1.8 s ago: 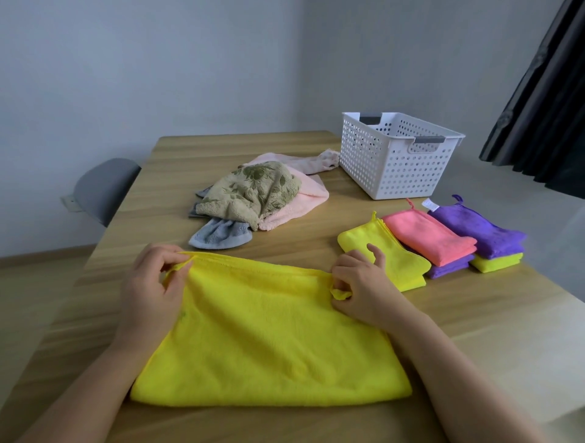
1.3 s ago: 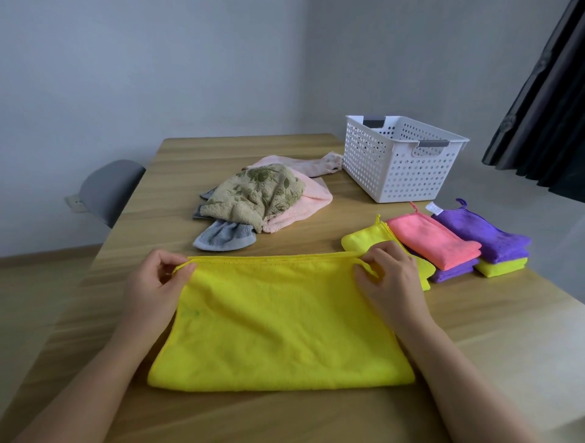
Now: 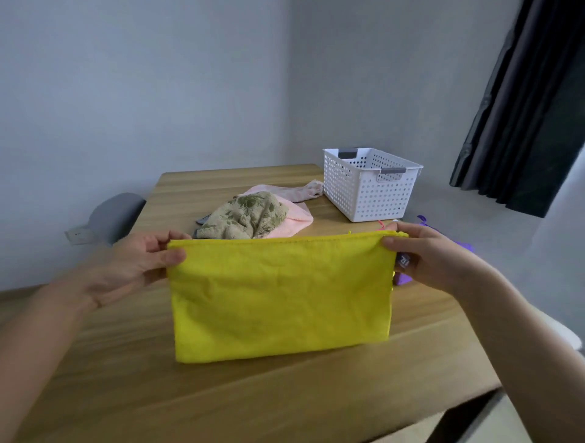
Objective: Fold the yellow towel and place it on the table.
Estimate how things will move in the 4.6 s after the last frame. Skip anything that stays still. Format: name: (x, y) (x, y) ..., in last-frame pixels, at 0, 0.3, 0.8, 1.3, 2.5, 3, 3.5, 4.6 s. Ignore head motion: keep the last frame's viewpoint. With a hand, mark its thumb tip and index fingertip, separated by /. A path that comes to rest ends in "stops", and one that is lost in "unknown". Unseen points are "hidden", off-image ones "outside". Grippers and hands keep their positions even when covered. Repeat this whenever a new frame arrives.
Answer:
yellow towel: (283, 295) (296, 303) (261, 346) (253, 346) (281, 350) (288, 340) (283, 336) (285, 333)
left hand: (178, 269)/(193, 249) (149, 257)/(185, 249) (171, 300)/(183, 287) (243, 325)/(242, 295) (261, 292)/(245, 267) (259, 280)/(244, 261) (277, 408)/(270, 330) (240, 306)/(234, 326)
right hand: (377, 242)/(384, 241) (425, 247)/(389, 238) (340, 312)/(331, 296) (260, 340)/(275, 304) (286, 293)/(296, 265) (287, 290)/(302, 263) (316, 375)/(312, 316) (320, 297)/(323, 310)

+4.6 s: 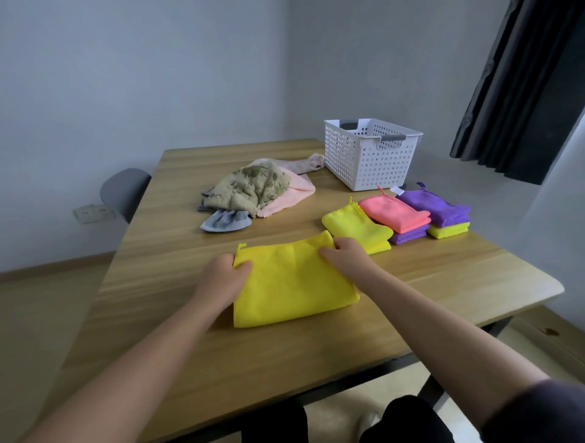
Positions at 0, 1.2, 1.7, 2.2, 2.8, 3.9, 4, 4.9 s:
yellow towel: (291, 281) (287, 279) (289, 285) (310, 307) (311, 288) (319, 328) (318, 321) (319, 306)
left hand: (249, 258)/(245, 275) (275, 267)/(261, 245) (283, 276)/(267, 255) (293, 277)/(286, 267) (301, 285)/(305, 270) (290, 366)/(295, 351) (283, 323)/(286, 318) (273, 279)/(281, 265)
right hand: (322, 251)/(325, 261) (300, 260)/(308, 239) (293, 279)/(301, 251) (317, 277)/(312, 254) (319, 273)/(312, 253) (369, 344)/(355, 327) (363, 304)/(368, 319) (370, 271)/(356, 256)

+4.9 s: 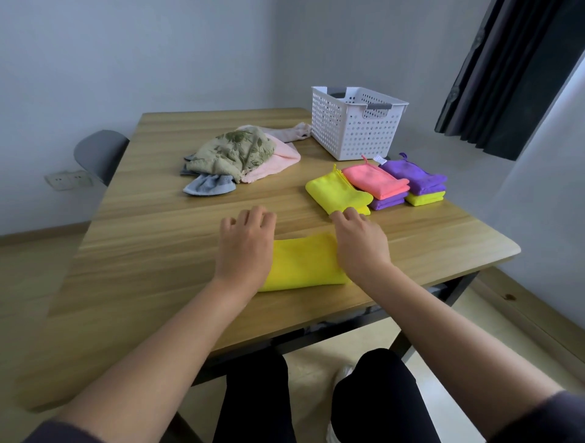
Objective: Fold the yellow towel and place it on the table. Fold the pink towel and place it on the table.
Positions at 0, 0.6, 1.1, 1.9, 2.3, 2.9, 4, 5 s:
yellow towel: (300, 263) (297, 268) (299, 232) (336, 191) (340, 203) (345, 195) stops
light pink towel with scalloped edges: (280, 158) (280, 158) (280, 158) (280, 158) (280, 158) (280, 158) (280, 158) (268, 168)
olive green leaf-patterned towel: (231, 153) (231, 153) (231, 153) (231, 153) (231, 153) (231, 153) (231, 153) (215, 140)
blue-gray towel: (209, 185) (209, 185) (209, 185) (209, 185) (209, 185) (209, 185) (209, 185) (183, 169)
left hand: (257, 237)/(264, 224) (273, 258)/(268, 248) (288, 195)/(292, 186) (323, 143)/(332, 119) (328, 166)/(331, 163) (345, 185)/(334, 171) (249, 185)/(246, 165) (239, 163)/(243, 152)
right hand: (349, 232)/(336, 218) (315, 245)/(311, 239) (329, 223)/(319, 226) (356, 179)/(364, 171) (360, 197)/(371, 190) (362, 193)/(361, 196) (271, 194)/(270, 193) (252, 187)/(256, 186)

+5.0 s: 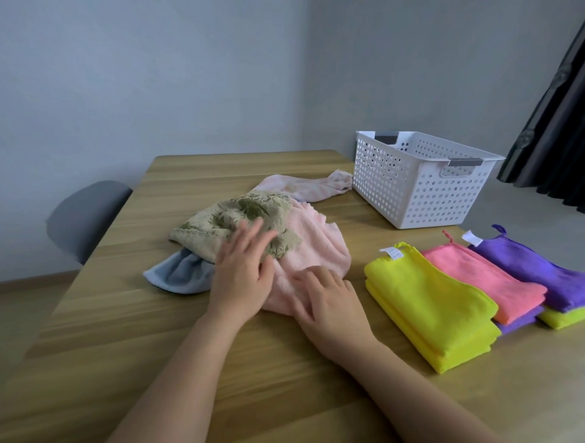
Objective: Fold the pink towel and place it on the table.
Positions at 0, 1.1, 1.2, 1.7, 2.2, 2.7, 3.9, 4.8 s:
light pink towel with scalloped edges: (309, 251) (292, 321) (288, 323) (317, 381) (355, 425) (395, 418) (374, 192) (276, 213)
olive green leaf-patterned towel: (236, 227) (240, 235) (241, 236) (238, 249) stops
blue-gray towel: (181, 272) (304, 265) stops
left hand: (270, 252)/(275, 232) (251, 258)/(249, 242) (248, 258)/(250, 233) (287, 299)/(284, 306) (440, 355)/(399, 309) (329, 265)/(307, 293) outside outside
right hand: (289, 296)/(294, 286) (318, 319)/(322, 338) (322, 324)/(329, 342) (348, 380)/(349, 385) (428, 397)/(398, 356) outside/(481, 439) outside outside/(524, 12)

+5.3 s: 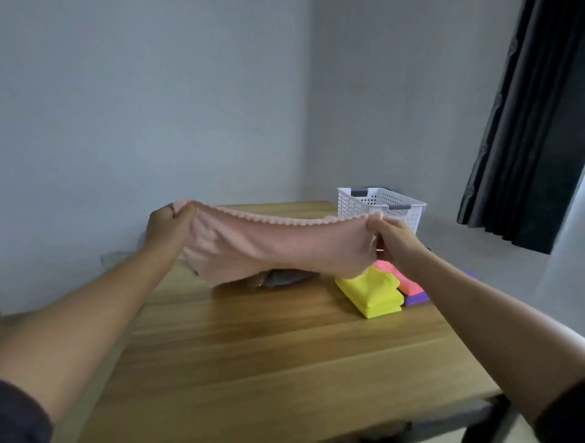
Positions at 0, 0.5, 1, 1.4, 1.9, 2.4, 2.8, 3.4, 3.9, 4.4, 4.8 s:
light pink towel with scalloped edges: (279, 245) (275, 335) (274, 331) (270, 329) (274, 323) (283, 315) (299, 317) (303, 313) (302, 313) (307, 295) (328, 287)
left hand: (192, 204)/(196, 219) (186, 302)/(182, 315) (207, 292)/(209, 296) (209, 294)/(209, 297) (221, 283)/(226, 273) (226, 282)/(226, 282) (231, 299)/(237, 288) (237, 296)/(232, 291) (235, 292)/(226, 293) (237, 269)/(233, 266) (239, 266)/(240, 259)
right hand: (367, 221)/(363, 231) (367, 309)/(366, 317) (348, 289)/(346, 302) (339, 292)/(338, 295) (332, 289)/(336, 293) (357, 286)/(360, 286) (369, 280)/(369, 281) (371, 279)/(370, 277) (373, 276)/(371, 275) (392, 260)/(397, 265) (426, 256)/(437, 261)

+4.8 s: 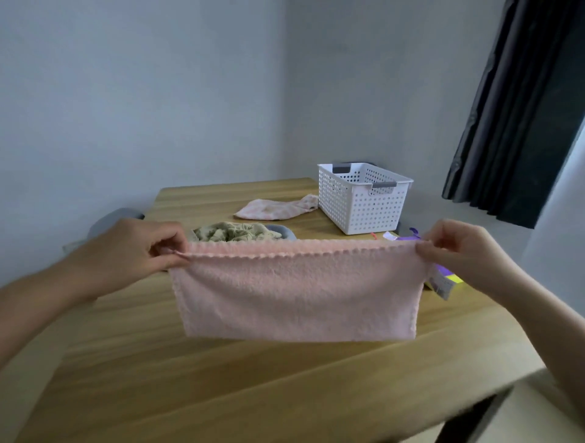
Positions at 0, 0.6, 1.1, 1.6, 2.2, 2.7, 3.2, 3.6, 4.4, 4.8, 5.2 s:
light pink towel with scalloped edges: (298, 290) (303, 291) (306, 293) (304, 379) (303, 357) (298, 357) (300, 360) (294, 365) (220, 358) (222, 361) (257, 380)
left hand: (186, 269)/(184, 262) (187, 260)/(193, 260) (185, 226)/(174, 246) (198, 302)/(196, 314) (277, 310)/(275, 293) (245, 332)/(234, 304) (273, 339)/(269, 301) (255, 348)/(253, 314) (185, 375)/(166, 344) (185, 356)/(186, 325) outside/(236, 347)
right hand: (416, 246)/(428, 252) (433, 261)/(429, 252) (437, 234)/(429, 240) (406, 311)/(407, 323) (348, 310)/(340, 291) (346, 343)/(353, 314) (321, 348)/(338, 313) (305, 390)/(305, 338) (246, 356)/(238, 325) (196, 407)/(201, 360) outside/(278, 374)

